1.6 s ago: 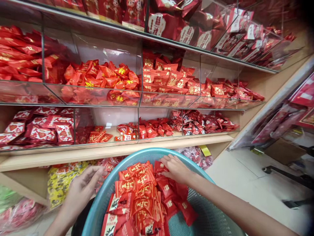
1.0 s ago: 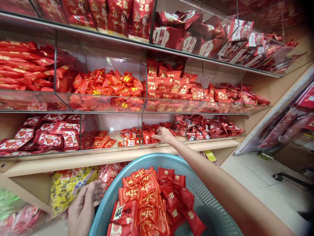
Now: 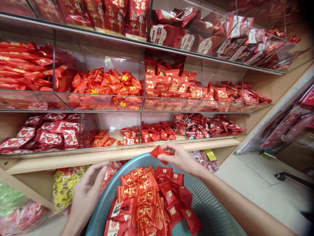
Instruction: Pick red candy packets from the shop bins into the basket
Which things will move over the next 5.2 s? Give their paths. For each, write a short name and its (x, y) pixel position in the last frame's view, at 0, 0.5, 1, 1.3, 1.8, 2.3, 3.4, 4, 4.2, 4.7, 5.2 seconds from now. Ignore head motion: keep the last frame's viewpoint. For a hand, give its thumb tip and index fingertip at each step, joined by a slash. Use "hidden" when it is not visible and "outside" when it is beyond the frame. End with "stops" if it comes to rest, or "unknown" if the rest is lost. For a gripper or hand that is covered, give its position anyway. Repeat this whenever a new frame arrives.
small red candy packet with gold emblem: (158, 152) (161, 180) (158, 176) (164, 166) (175, 170) (188, 177) (179, 176) stops
small red candy packet with gold emblem: hidden hidden hidden hidden hidden hidden hidden (154, 128) (170, 136) (191, 188) (184, 176)
left hand: (109, 171)/(111, 165) (155, 178)/(156, 181) (156, 171)/(154, 175) (161, 159)/(157, 161) (172, 159)/(166, 163) (167, 180)/(169, 174) unknown
right hand: (159, 155)/(160, 153) (157, 190)/(156, 181) (162, 174)/(159, 177) (171, 161)/(167, 164) (181, 163)/(182, 171) (189, 168)/(194, 177) (147, 138)/(151, 128) (150, 130)/(154, 124) (170, 133)/(170, 129) (193, 179)/(187, 179) (187, 169)/(184, 173)

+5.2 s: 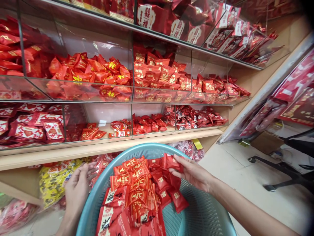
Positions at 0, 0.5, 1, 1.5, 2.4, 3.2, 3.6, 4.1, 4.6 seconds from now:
small red candy packet with gold emblem: (172, 163) (159, 154) (154, 159) (154, 159) (154, 159) hidden hidden hidden hidden
small red candy packet with gold emblem: hidden hidden hidden hidden (141, 126) (148, 164) (151, 163) (155, 155) (191, 189)
left hand: (89, 164)/(93, 166) (89, 165)/(92, 167) (88, 165)/(92, 166) (88, 166)/(92, 166) (88, 166)/(92, 167) (145, 160)/(141, 167) (143, 162)/(140, 169) (141, 155)/(142, 154) (115, 155)/(116, 150)
right hand: (175, 156)/(172, 160) (157, 147)/(160, 153) (154, 150)/(157, 154) (146, 129)/(143, 127) (146, 131)/(141, 123) (160, 168)/(142, 153) (160, 156)/(155, 157) (166, 148)/(165, 156) (193, 179)/(198, 189)

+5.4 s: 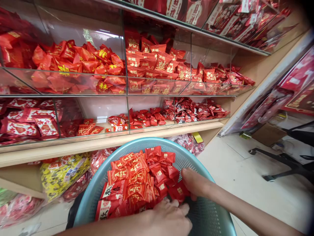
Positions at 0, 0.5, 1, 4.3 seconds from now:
left hand: (184, 235)/(185, 230) (179, 215)/(181, 208) (177, 215)/(179, 209) unknown
right hand: (187, 192)/(185, 191) (188, 174)/(182, 175) (189, 186)/(183, 185) (150, 105)/(150, 107)

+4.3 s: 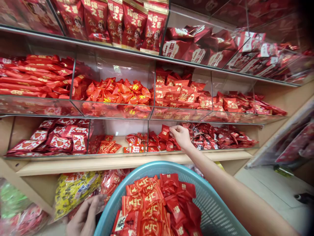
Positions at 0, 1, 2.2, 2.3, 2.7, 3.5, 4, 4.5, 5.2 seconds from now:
small red candy packet with gold emblem: (165, 133) (163, 181) (173, 173) (175, 176) (197, 220) (203, 231) hidden hidden hidden
right hand: (170, 128)/(169, 129) (173, 169)/(172, 173) (178, 186)/(178, 196) (181, 189)/(181, 200) (221, 204)/(215, 205) (235, 216)/(229, 214) (224, 191)/(218, 190) (177, 144)/(178, 142) (193, 150)/(191, 156)

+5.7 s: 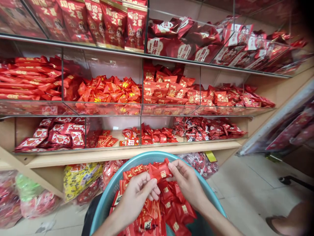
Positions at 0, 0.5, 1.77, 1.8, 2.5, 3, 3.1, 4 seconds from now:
small red candy packet with gold emblem: (160, 171) (161, 185) (162, 192) (162, 193) (164, 193) (170, 168) (172, 165) (186, 193)
left hand: (157, 178)/(158, 191) (153, 184)/(153, 188) (146, 198)/(152, 196) (146, 202)/(154, 196) (157, 184)/(157, 177) (169, 176)/(165, 170) (170, 171)/(168, 167) (115, 178)/(115, 168)
right hand: (170, 165)/(169, 171) (172, 177)/(171, 184) (178, 177)/(171, 187) (180, 175)/(170, 185) (172, 205)/(161, 177) (172, 167)/(171, 164) (173, 162)/(171, 162) (191, 201)/(194, 195)

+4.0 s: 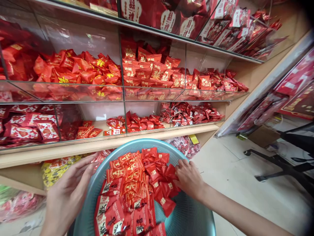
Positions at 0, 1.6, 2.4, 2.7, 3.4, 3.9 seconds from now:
small red candy packet with gold emblem: hidden (147, 127) (132, 157) (132, 156) (139, 166) (142, 179)
right hand: (175, 179)/(177, 173) (146, 128)/(151, 121) (141, 160)/(138, 158) (143, 162)/(145, 154) (150, 169)/(152, 180) (153, 172)/(152, 178)

